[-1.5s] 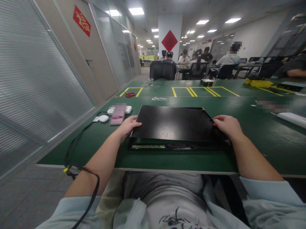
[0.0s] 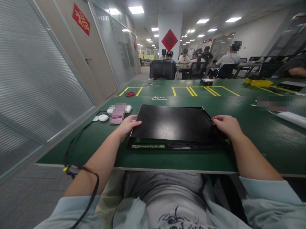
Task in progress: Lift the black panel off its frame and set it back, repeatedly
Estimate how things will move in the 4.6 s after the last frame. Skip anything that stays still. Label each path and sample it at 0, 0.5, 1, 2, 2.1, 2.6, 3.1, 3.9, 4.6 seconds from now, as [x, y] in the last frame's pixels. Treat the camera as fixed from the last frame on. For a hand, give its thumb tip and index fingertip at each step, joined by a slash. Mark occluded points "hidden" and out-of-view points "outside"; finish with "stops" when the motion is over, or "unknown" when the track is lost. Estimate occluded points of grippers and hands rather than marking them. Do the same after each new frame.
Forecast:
right hand: [214, 121]/[211, 121] [214, 121]/[211, 121] [215, 122]/[211, 121] [215, 121]/[211, 121] [215, 121]/[211, 122] [216, 121]/[212, 121] [216, 121]/[212, 122] [217, 121]/[215, 121] [209, 126]/[208, 124]

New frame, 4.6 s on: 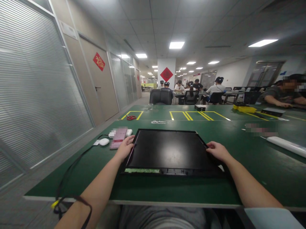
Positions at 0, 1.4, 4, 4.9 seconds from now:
black flat panel: [169, 148] [169, 148] [224, 132] hidden
left hand: [135, 146]/[136, 137] [138, 141]/[136, 138] [133, 149]/[137, 144] [134, 149]/[138, 145]
right hand: [208, 150]/[206, 148] [209, 149]/[206, 148] [232, 137]/[239, 136] unknown

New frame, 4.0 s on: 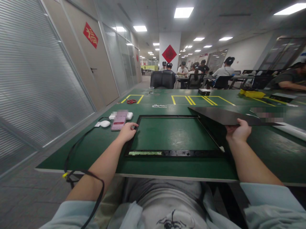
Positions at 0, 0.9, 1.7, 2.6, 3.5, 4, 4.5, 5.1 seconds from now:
black flat panel: [229, 116] hidden [221, 118] [205, 117] [183, 121] [184, 121] [185, 120] [174, 121]
left hand: [133, 131]/[137, 127] [135, 131]/[138, 127] [136, 131]/[139, 128] [136, 132]/[139, 128] [135, 125]/[136, 123] [134, 122]/[136, 123] [138, 123]/[137, 122] [136, 122]/[136, 120]

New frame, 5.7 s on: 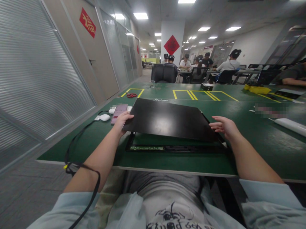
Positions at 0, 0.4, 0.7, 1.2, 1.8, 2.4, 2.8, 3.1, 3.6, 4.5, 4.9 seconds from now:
black flat panel: [170, 119] [170, 121] [171, 122] [173, 122] [173, 123] [173, 123] [174, 124] [173, 124] [171, 120] [169, 122] [168, 124]
left hand: [134, 117]/[133, 115] [134, 118]/[132, 117] [135, 118]/[133, 118] [138, 119]/[135, 118] [141, 122]/[139, 121] [141, 122]/[141, 119] [141, 121]/[141, 116] [140, 122]/[139, 117] [140, 122]/[138, 118] [142, 126]/[138, 125] [142, 125]/[138, 124]
right hand: [214, 120]/[212, 118] [213, 118]/[211, 118] [214, 118]/[212, 119] [215, 118]/[212, 119] [215, 119]/[213, 121] [213, 120]/[212, 121] [212, 121]/[211, 121] [213, 121]/[211, 122] [212, 125]/[210, 125] [214, 125]/[212, 125] [216, 125]/[213, 125]

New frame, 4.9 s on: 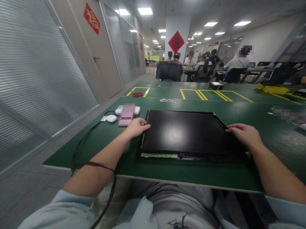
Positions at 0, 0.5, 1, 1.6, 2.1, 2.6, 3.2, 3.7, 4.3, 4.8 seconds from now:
left hand: [151, 127]/[146, 126] [150, 128]/[147, 128] [149, 129]/[147, 128] [147, 129]/[148, 127] [157, 148]/[163, 134] [157, 153]/[165, 138] [155, 148]/[162, 135] [148, 147]/[161, 135] [146, 144]/[161, 136] [147, 144]/[160, 135]
right hand: [232, 129]/[228, 129] [232, 130]/[228, 129] [226, 130]/[223, 127] [226, 129]/[225, 129] unknown

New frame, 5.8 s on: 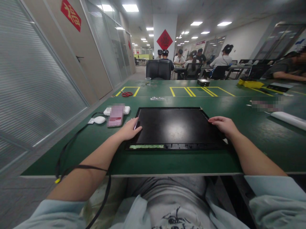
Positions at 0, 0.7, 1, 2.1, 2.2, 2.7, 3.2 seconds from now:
left hand: [141, 127]/[140, 118] [136, 125]/[138, 117] [137, 123]/[138, 113] [138, 118]/[132, 111] [139, 118]/[133, 112] [140, 118]/[140, 114] [142, 119]/[141, 118]

